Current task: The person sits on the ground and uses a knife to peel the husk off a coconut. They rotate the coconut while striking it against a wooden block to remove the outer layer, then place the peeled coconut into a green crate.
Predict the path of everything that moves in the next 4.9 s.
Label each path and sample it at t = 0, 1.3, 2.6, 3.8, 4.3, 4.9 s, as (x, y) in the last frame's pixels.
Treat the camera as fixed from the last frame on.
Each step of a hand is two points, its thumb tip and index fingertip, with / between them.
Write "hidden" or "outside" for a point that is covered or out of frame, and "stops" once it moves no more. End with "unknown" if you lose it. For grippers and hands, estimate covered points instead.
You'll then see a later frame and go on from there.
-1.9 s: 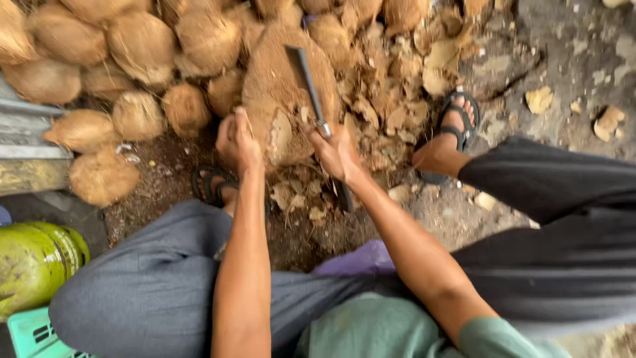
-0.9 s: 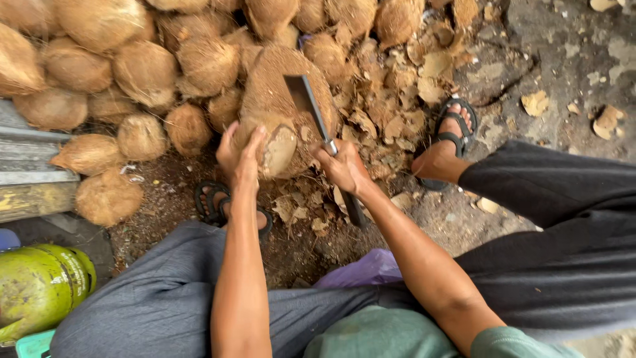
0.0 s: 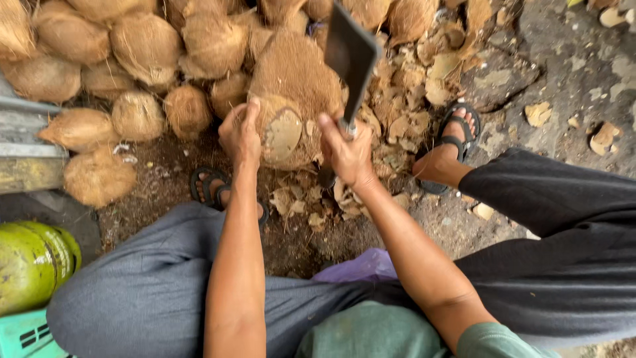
cleaver knife with black handle: (350, 89) (325, 119) (344, 100) (349, 101) (322, 137) (348, 109)
left hand: (256, 100)/(254, 106) (271, 121)/(241, 109) (267, 120)/(245, 117) (264, 94)/(267, 102) (270, 97)/(267, 104) (264, 98)/(261, 108)
right hand: (324, 118)/(325, 143) (318, 140)/(322, 157) (327, 128)/(329, 152) (324, 130)/(330, 149) (321, 157)/(325, 168) (329, 125)/(339, 147)

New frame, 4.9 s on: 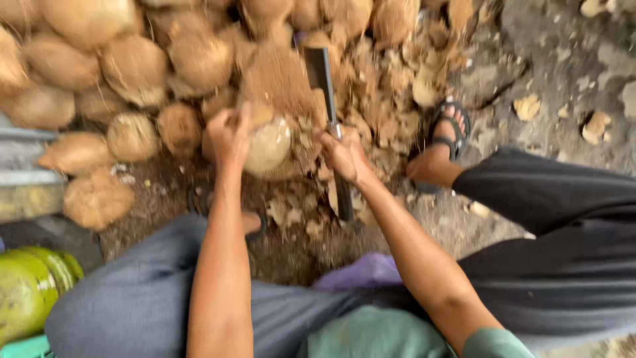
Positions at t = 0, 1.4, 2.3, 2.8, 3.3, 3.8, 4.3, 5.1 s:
cleaver knife with black handle: (330, 112) (309, 153) (298, 140) (316, 101) (320, 112) (327, 117) (323, 128) (305, 138)
left hand: (246, 107)/(245, 118) (249, 129)/(235, 127) (251, 129)/(228, 129) (248, 128)/(230, 129) (230, 137)/(221, 138) (233, 137)/(223, 138) (221, 120)/(227, 129) (247, 105)/(253, 109)
right hand: (312, 130)/(324, 150) (314, 156)/(308, 188) (295, 163)/(300, 173) (300, 139)/(306, 162) (307, 142)/(313, 164) (300, 144)/(303, 170) (316, 143)/(321, 147) (304, 143)/(312, 161)

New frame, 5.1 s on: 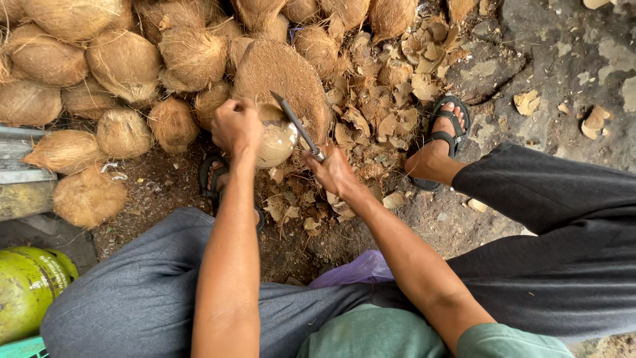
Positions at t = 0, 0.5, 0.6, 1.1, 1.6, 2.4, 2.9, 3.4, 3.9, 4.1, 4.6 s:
partly shelled coconut: (268, 136) (267, 136) (268, 136) (255, 148) (261, 155) (254, 154) (256, 152) (257, 155) (260, 146) stops
cleaver knife with black handle: (307, 139) (318, 121) (329, 101) (328, 128) (314, 135) (315, 154) (308, 141) (310, 162) (307, 125) (305, 138) (317, 105)
left hand: (247, 104)/(252, 108) (245, 102)/(249, 106) (245, 103)/(249, 106) (236, 119)/(237, 121) (244, 140)/(228, 139) (232, 142)/(222, 142) (234, 137)/(223, 138) (231, 133)/(215, 142) (239, 112)/(244, 114) (241, 110)/(242, 115) (242, 111)/(237, 111)
right hand: (305, 145)/(313, 163) (310, 143)/(317, 156) (313, 130)/(321, 152) (317, 146)/(324, 161) (304, 159)/(307, 175) (308, 171)/(316, 186) (296, 160)/(305, 178) (295, 180)/(308, 176) (302, 149)/(307, 159) (297, 160)/(305, 175) (304, 136)/(309, 154)

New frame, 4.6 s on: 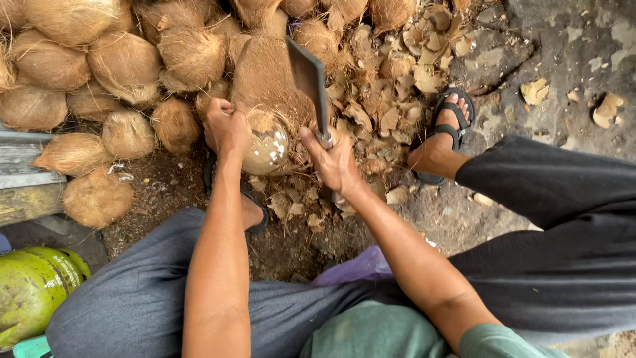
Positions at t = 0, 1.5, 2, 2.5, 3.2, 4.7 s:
partly shelled coconut: (260, 143) (257, 138) (259, 139) (249, 146) (246, 149) (250, 140)
cleaver knife with black handle: (316, 101) (307, 122) (302, 120) (310, 135) (301, 112) (298, 146)
left hand: (242, 109)/(237, 110) (236, 117)/(218, 122) (240, 120)/(222, 122) (218, 125)/(205, 122) (222, 120)/(214, 120) (208, 133)/(211, 134)
right hand: (303, 133)/(309, 151) (300, 147)/(310, 163) (296, 147)/(307, 164) (305, 158)/(312, 168) (284, 145)/(294, 162) (292, 166)/(296, 178)

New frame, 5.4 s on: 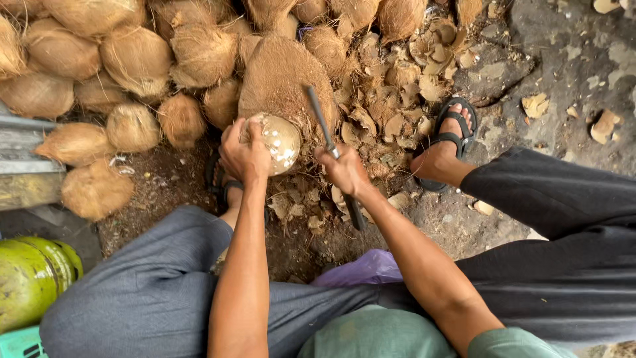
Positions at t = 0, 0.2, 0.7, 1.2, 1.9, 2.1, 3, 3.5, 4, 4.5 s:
partly shelled coconut: (271, 144) (273, 143) (274, 143) (264, 148) (277, 154) (276, 154) (261, 159) (266, 159) (263, 159) (255, 155)
cleaver knife with black handle: (327, 137) (340, 103) (324, 136) (326, 121) (330, 123) (325, 146) (302, 156) (316, 153) (310, 155) (313, 148)
left hand: (254, 123)/(246, 120) (254, 122)/(248, 119) (256, 120)/(250, 118) (267, 127)/(234, 126) (266, 136)/(253, 128) (263, 137)/(254, 128) (235, 140)/(231, 143) (253, 143)/(236, 142) (241, 138)/(232, 139) (234, 138)/(222, 140)
right hand: (317, 156)/(319, 167) (322, 139)/(326, 158) (305, 159)/(309, 172) (319, 145)/(325, 150) (325, 148)/(328, 160) (319, 148)/(324, 160) (296, 178)/(303, 190) (311, 169)/(327, 183) (306, 175)/(311, 185) (307, 172)/(315, 172)

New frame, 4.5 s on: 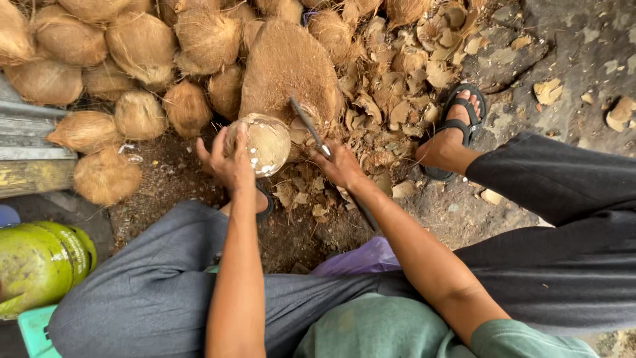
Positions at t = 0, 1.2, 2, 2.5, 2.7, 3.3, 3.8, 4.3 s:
partly shelled coconut: (259, 145) (265, 137) (262, 136) (258, 143) (259, 143) (260, 143) (244, 147) (263, 139)
cleaver knife with black handle: (317, 138) (306, 109) (315, 126) (296, 144) (302, 127) (312, 113) (307, 138) (322, 104)
left hand: (239, 128)/(227, 130) (234, 108)/(242, 116) (230, 100)/(237, 112) (224, 118)/(227, 127) (226, 116)/(228, 127) (231, 116)/(228, 123) (206, 117)/(220, 133) (242, 112)/(230, 122)
right hand: (311, 162)/(320, 162) (296, 144)/(304, 157) (306, 153)/(316, 162) (296, 166)/(306, 178) (296, 154)/(306, 167) (297, 144)/(309, 161) (297, 157)/(306, 172) (312, 135)/(318, 154)

